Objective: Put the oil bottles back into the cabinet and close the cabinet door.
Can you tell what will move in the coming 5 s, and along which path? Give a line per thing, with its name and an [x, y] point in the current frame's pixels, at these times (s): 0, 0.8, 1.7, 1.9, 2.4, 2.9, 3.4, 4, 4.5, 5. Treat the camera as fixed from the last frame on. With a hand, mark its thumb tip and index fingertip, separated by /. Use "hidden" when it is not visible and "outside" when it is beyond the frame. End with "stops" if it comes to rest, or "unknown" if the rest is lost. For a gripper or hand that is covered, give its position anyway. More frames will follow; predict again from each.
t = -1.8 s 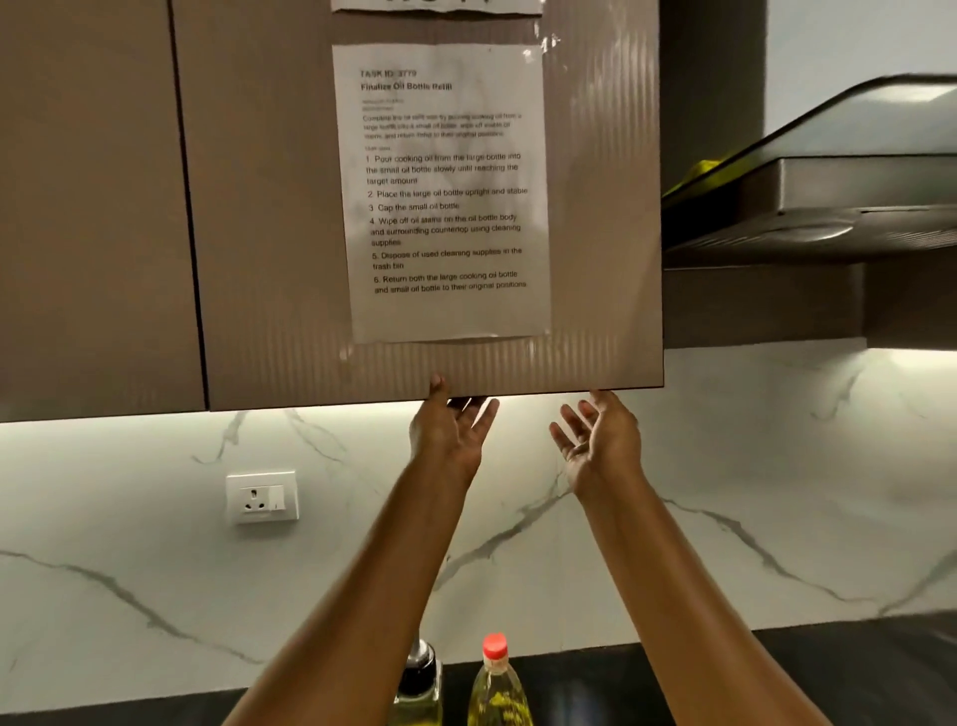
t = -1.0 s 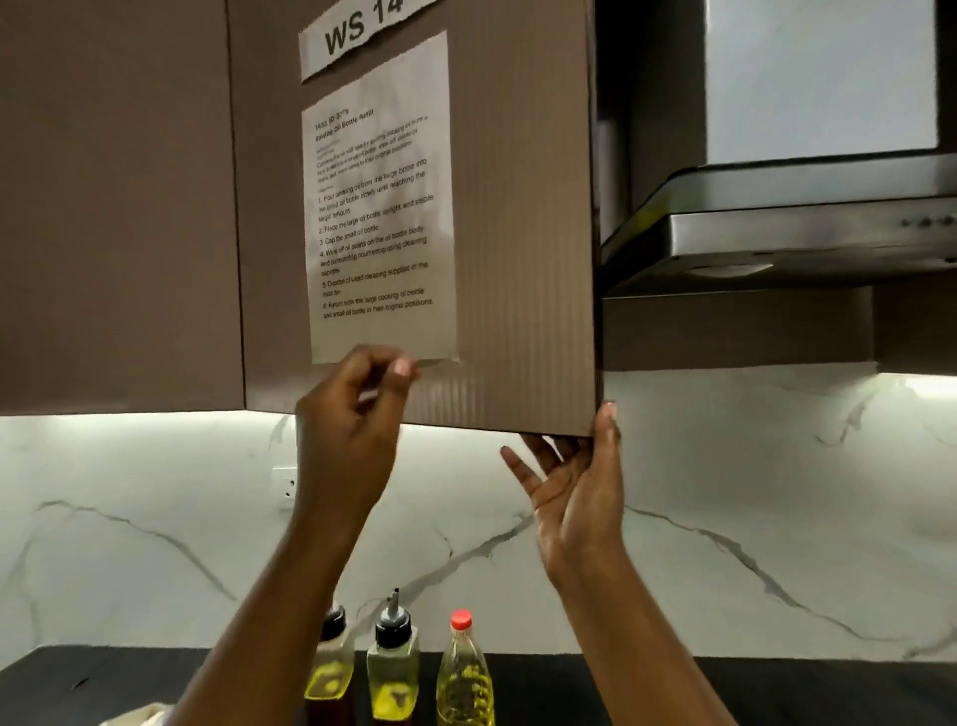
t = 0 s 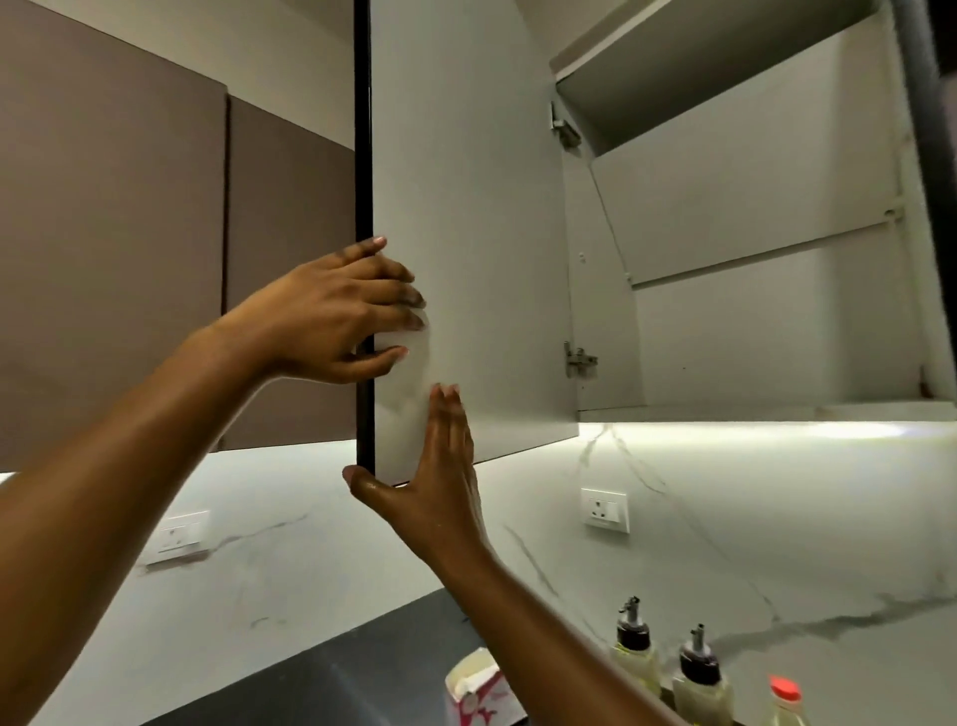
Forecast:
brown cabinet door with paper notices: [471, 232] [439, 251] [504, 346] stops
fuller square oil dispenser with black spout: [636, 659] [636, 659] [636, 659] [636, 659] [607, 649] [577, 660] [571, 536] [644, 310] [651, 327] [643, 332]
left hand: [408, 346]/[408, 323] [334, 413]/[348, 356] outside/[593, 703] outside/[607, 704] outside/[635, 712] outside [600, 601]/[615, 581] [620, 335]/[626, 319] [641, 337]/[646, 328] [634, 374]/[638, 361]
right hand: [342, 468]/[439, 379] [351, 448]/[395, 392] outside outside outside outside [603, 639]/[628, 615] [631, 360]/[655, 346] [646, 362]/[665, 357] [680, 384]/[672, 369]

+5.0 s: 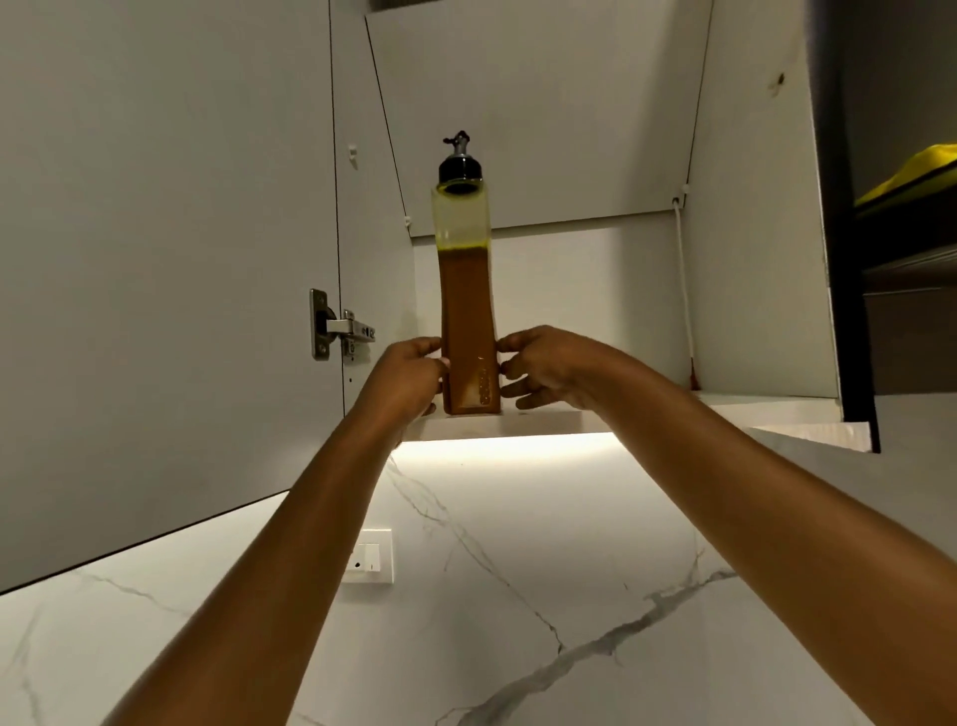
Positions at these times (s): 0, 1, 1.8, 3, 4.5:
fuller square oil dispenser with black spout: [467, 287] [413, 308] hidden hidden [414, 309]
less full square oil dispenser with black spout: outside outside outside outside [513, 289]
left hand: [442, 358]/[445, 338] [400, 358]/[395, 365] outside outside [505, 347]/[487, 319]
right hand: [512, 377]/[494, 353] [459, 389]/[445, 371] outside outside [524, 357]/[540, 336]

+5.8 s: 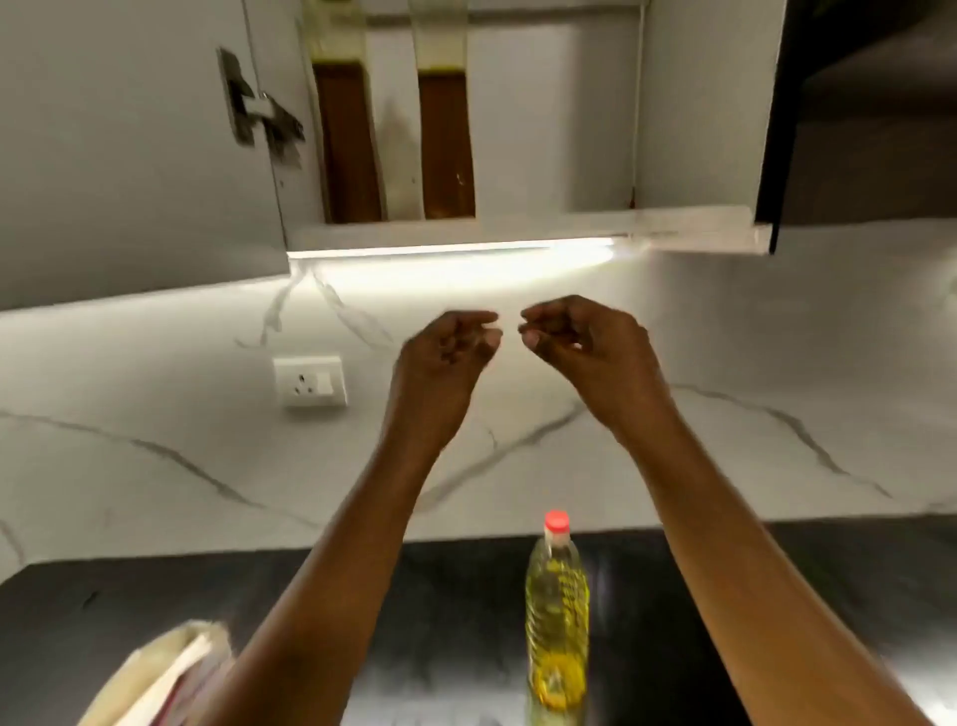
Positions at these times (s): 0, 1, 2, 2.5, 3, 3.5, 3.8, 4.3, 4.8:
plastic oil bottle with red cap: [556, 617] [554, 568] outside [580, 48] [556, 78] stops
left hand: [495, 337]/[502, 315] [571, 631]/[537, 586] [595, 39]/[568, 58] [584, 103]/[547, 107] [559, 146]/[532, 141] [546, 137]/[512, 124] [476, 58]/[474, 39] unknown
right hand: [522, 333]/[520, 317] [550, 670]/[565, 602] [586, 87]/[603, 83] [565, 128]/[578, 130] [548, 159]/[567, 149] [559, 153]/[594, 123] [560, 72]/[562, 51] unknown

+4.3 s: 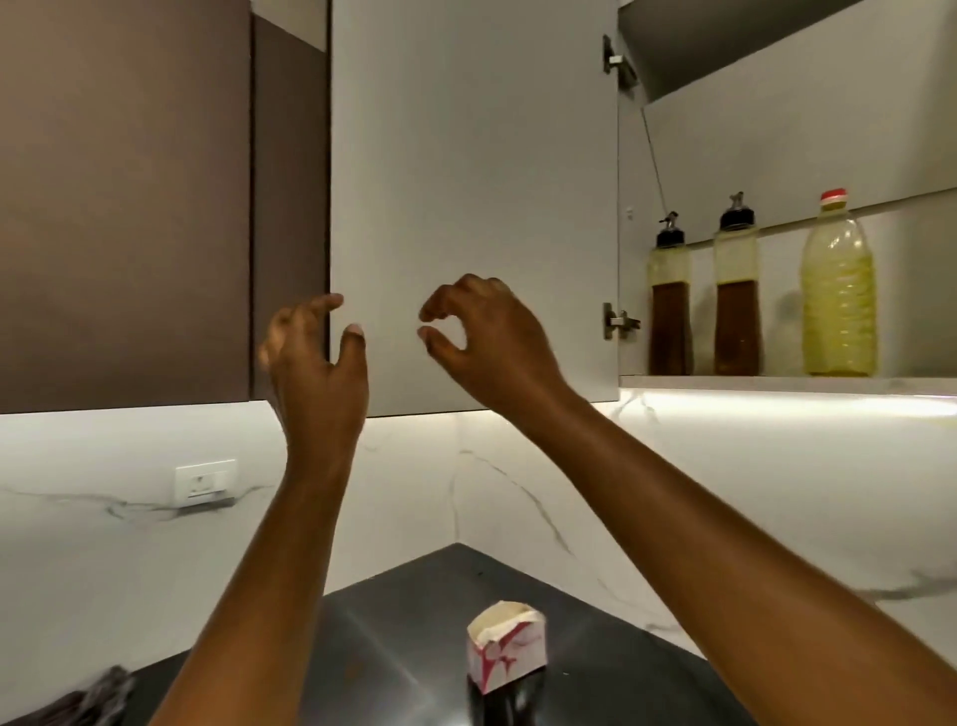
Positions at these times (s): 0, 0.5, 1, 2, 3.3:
brown cabinet door with paper notices: [476, 195] [472, 206] [531, 190] [802, 165] [773, 228]
left hand: [352, 321]/[335, 295] [320, 352]/[333, 346] [430, 362]/[432, 335] [887, 383]/[794, 320] [770, 388]/[683, 345]
right hand: [421, 324]/[422, 312] [319, 301]/[324, 271] [418, 279]/[422, 228] outside [822, 383]/outside

